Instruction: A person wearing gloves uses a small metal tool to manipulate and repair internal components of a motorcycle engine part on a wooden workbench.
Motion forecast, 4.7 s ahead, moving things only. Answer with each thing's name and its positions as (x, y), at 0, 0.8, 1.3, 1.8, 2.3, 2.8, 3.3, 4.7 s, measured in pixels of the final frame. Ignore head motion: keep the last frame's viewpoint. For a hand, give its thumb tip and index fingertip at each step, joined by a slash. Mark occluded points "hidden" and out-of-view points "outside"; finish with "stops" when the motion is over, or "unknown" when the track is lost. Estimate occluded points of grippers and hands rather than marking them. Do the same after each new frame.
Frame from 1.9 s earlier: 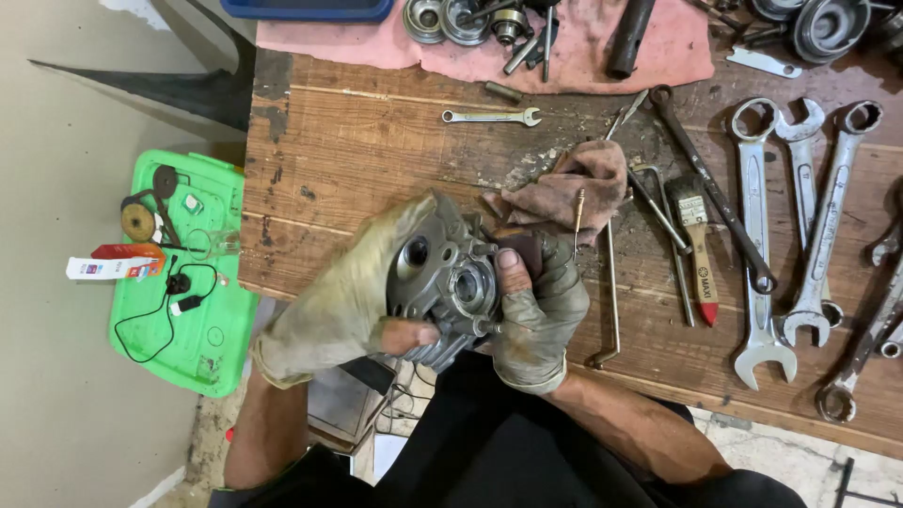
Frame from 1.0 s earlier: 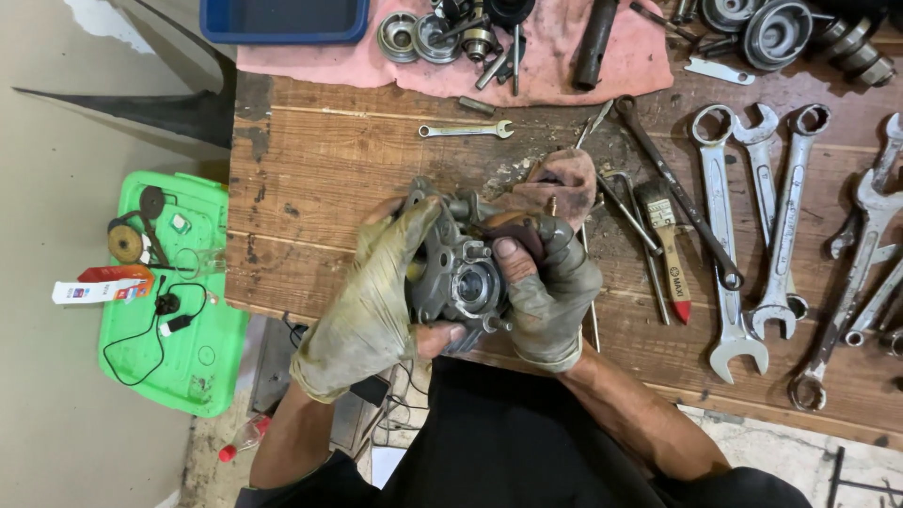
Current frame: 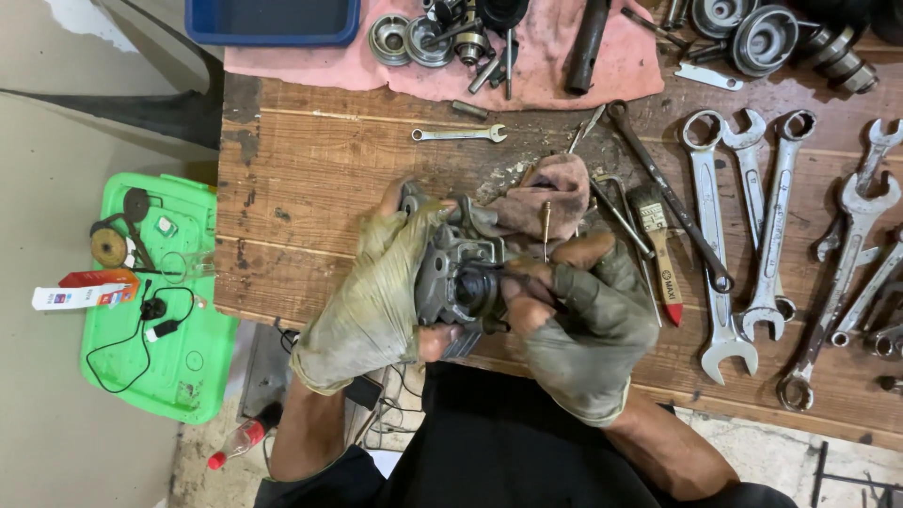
folded piece of dark brown sandpaper: (525, 282) (475, 304) (505, 303) (484, 286) (504, 274) (498, 287) (493, 294) (472, 286)
left hand: (463, 343)/(443, 206) (435, 228)/(428, 186) (439, 225)/(436, 192) (474, 345)/(445, 199) (451, 318)/(416, 179) (433, 223)/(429, 182) (445, 219)/(439, 195) (431, 212)/(427, 200)
right hand: (523, 278)/(523, 275) (471, 307)/(450, 283) (508, 288)/(480, 284) (499, 303)/(481, 271) (519, 279)/(491, 266) (499, 284)/(480, 276) (481, 289)/(470, 276) (476, 290)/(454, 278)

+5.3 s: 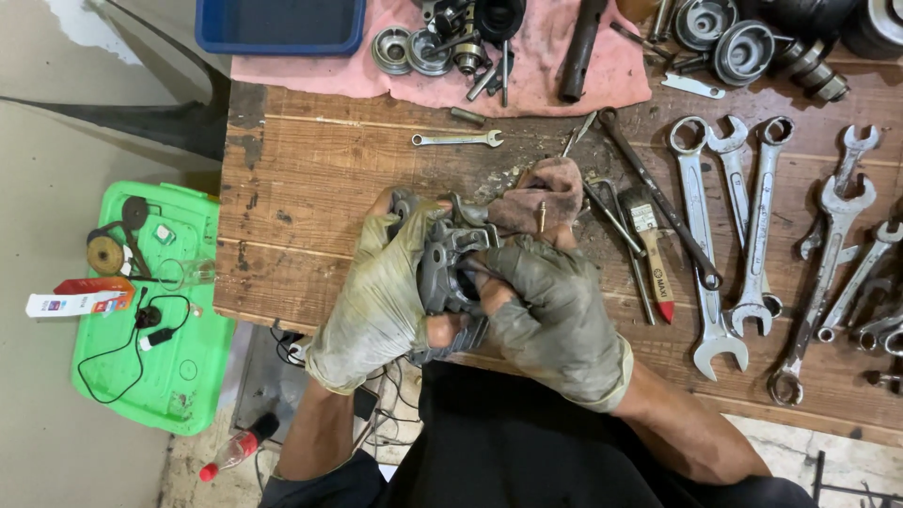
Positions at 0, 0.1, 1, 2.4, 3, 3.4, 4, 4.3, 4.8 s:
folded piece of dark brown sandpaper: (481, 272) (477, 277) (491, 278) (492, 272) (484, 291) (489, 287) (479, 284) (480, 275) (471, 278)
left hand: (438, 215)/(424, 209) (468, 329)/(434, 195) (433, 216)/(426, 194) (423, 215)/(422, 202) (421, 214)/(420, 191) (434, 221)/(419, 193) (426, 219)/(422, 186) (473, 316)/(442, 208) (439, 242)/(407, 198)
right hand: (488, 273)/(470, 266) (477, 280)/(462, 271) (494, 269)/(470, 259) (469, 276)/(463, 267) (482, 286)/(458, 278) (499, 278)/(477, 271) (492, 279)/(454, 268) (496, 283)/(486, 254) (498, 286)/(470, 255)

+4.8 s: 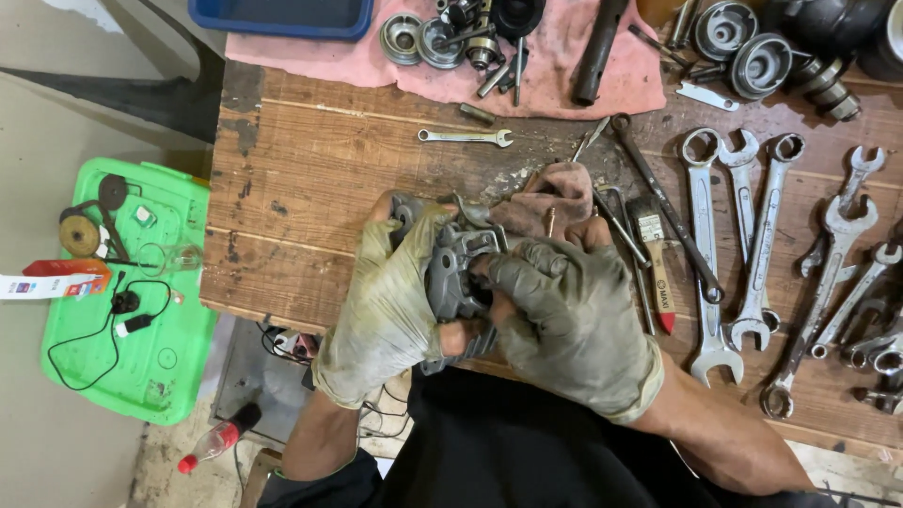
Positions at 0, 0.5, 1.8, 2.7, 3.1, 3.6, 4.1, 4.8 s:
left hand: (448, 243)/(413, 194) (422, 235)/(411, 198) (419, 226)/(412, 193) (450, 311)/(400, 203) (409, 243)/(441, 194) (423, 245)/(407, 192) (405, 222)/(414, 191) (414, 227)/(412, 195)
right hand: (509, 293)/(484, 260) (487, 288)/(463, 277) (497, 277)/(475, 259) (491, 284)/(464, 275) (498, 287)/(473, 274) (501, 291)/(484, 258) (487, 282)/(476, 258) (478, 282)/(470, 265)

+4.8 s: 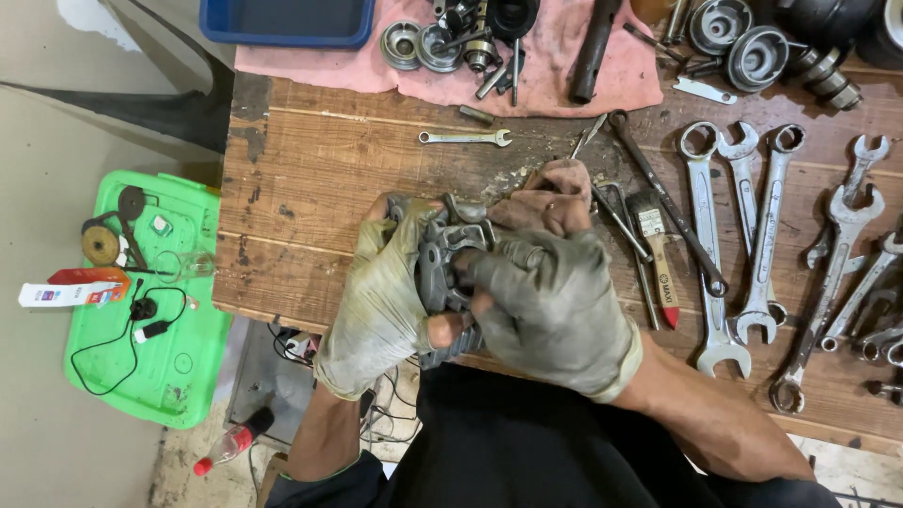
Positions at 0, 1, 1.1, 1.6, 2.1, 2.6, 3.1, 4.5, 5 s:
folded piece of dark brown sandpaper: (467, 281) (510, 279) (502, 273) (474, 297) (482, 276) (470, 297) (473, 276) (470, 285) (504, 285)
left hand: (411, 224)/(409, 194) (436, 267)/(401, 199) (414, 231)/(400, 197) (415, 224)/(415, 205) (426, 248)/(406, 191) (420, 240)/(404, 195) (419, 233)/(410, 198) (475, 333)/(450, 208) (477, 333)/(429, 204)
right hand: (472, 276)/(464, 259) (513, 274)/(479, 269) (506, 277)/(476, 266) (477, 292)/(447, 289) (482, 270)/(455, 267) (487, 290)/(459, 273) (489, 294)/(483, 265) (484, 288)/(509, 307) (493, 288)/(473, 276)

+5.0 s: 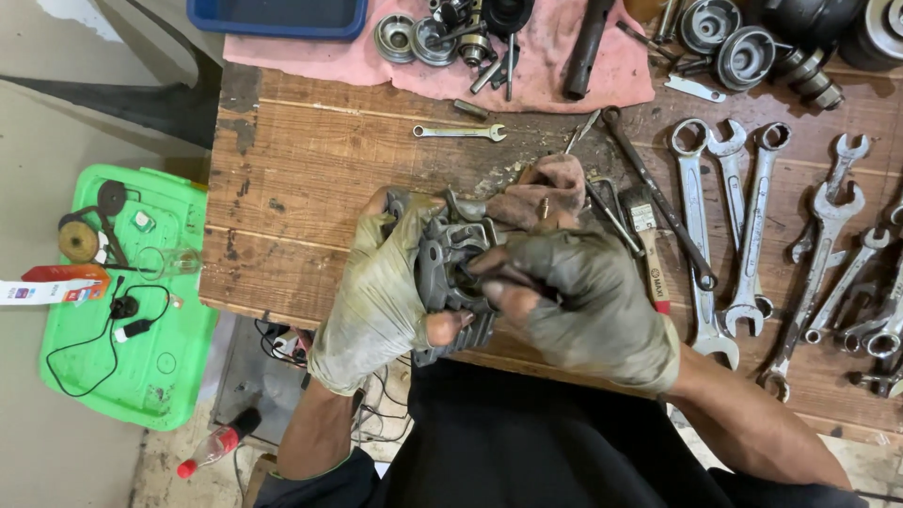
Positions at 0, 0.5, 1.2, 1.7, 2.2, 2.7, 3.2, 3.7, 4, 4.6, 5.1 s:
folded piece of dark brown sandpaper: (504, 277) (470, 283) (465, 276) (482, 244) (498, 296) (476, 292) (480, 296) (479, 306) (475, 279) (500, 252) (484, 300)
left hand: (474, 327)/(426, 198) (447, 265)/(407, 190) (461, 323)/(445, 219) (424, 214)/(421, 202) (467, 335)/(451, 208) (461, 350)/(435, 190) (447, 358)/(446, 194) (460, 344)/(448, 216) (446, 272)/(445, 215) (429, 294)/(448, 189) (455, 346)/(445, 214)
right hand: (493, 280)/(472, 268) (478, 280)/(452, 268) (415, 328)/(466, 294) (481, 264)/(464, 241) (480, 292)/(480, 283) (472, 294)/(457, 282) (492, 292)/(478, 277) (498, 316)/(481, 291) (466, 289)/(453, 305) (519, 249)/(512, 251) (510, 300)/(467, 300)

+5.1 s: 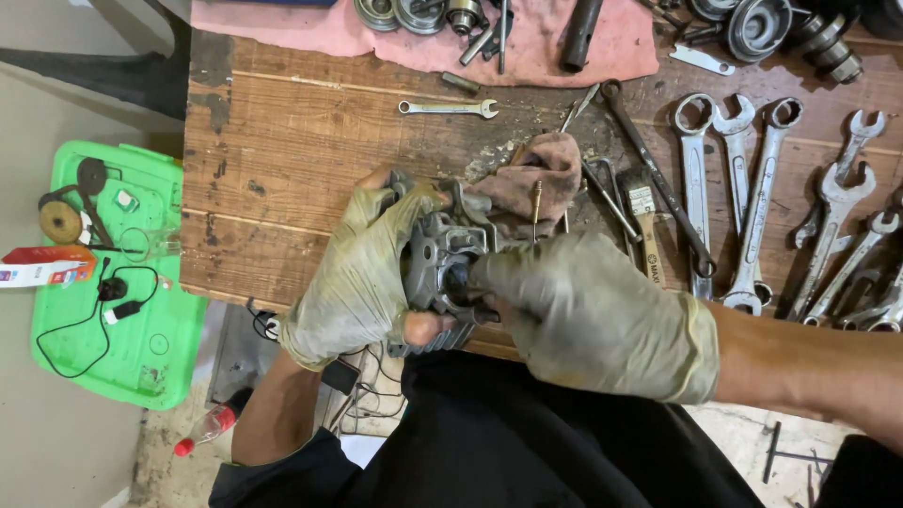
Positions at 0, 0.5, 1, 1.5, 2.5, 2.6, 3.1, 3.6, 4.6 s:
grey metal engine cylinder head: (442, 264) (448, 264) (441, 264) (440, 267) (456, 272) (457, 273) (458, 268) (449, 268) (466, 278)
folded piece of dark brown sandpaper: (478, 294) (506, 257) (473, 259) (466, 280) (486, 271) (491, 273) (482, 287) (483, 284) (491, 299)
left hand: (448, 343)/(437, 200) (442, 344)/(437, 195) (436, 339)/(439, 196) (458, 300)/(433, 193) (452, 351)/(429, 179) (467, 339)/(453, 206) (450, 217)/(434, 179) (461, 344)/(451, 204) (472, 252)/(447, 221)
right hand: (507, 294)/(461, 293) (512, 272)/(497, 263) (506, 256)/(470, 249) (474, 300)/(473, 321) (534, 278)/(506, 276) (549, 281)/(506, 278) (476, 298)/(454, 291) (516, 311)/(485, 309) (495, 315)/(474, 316)

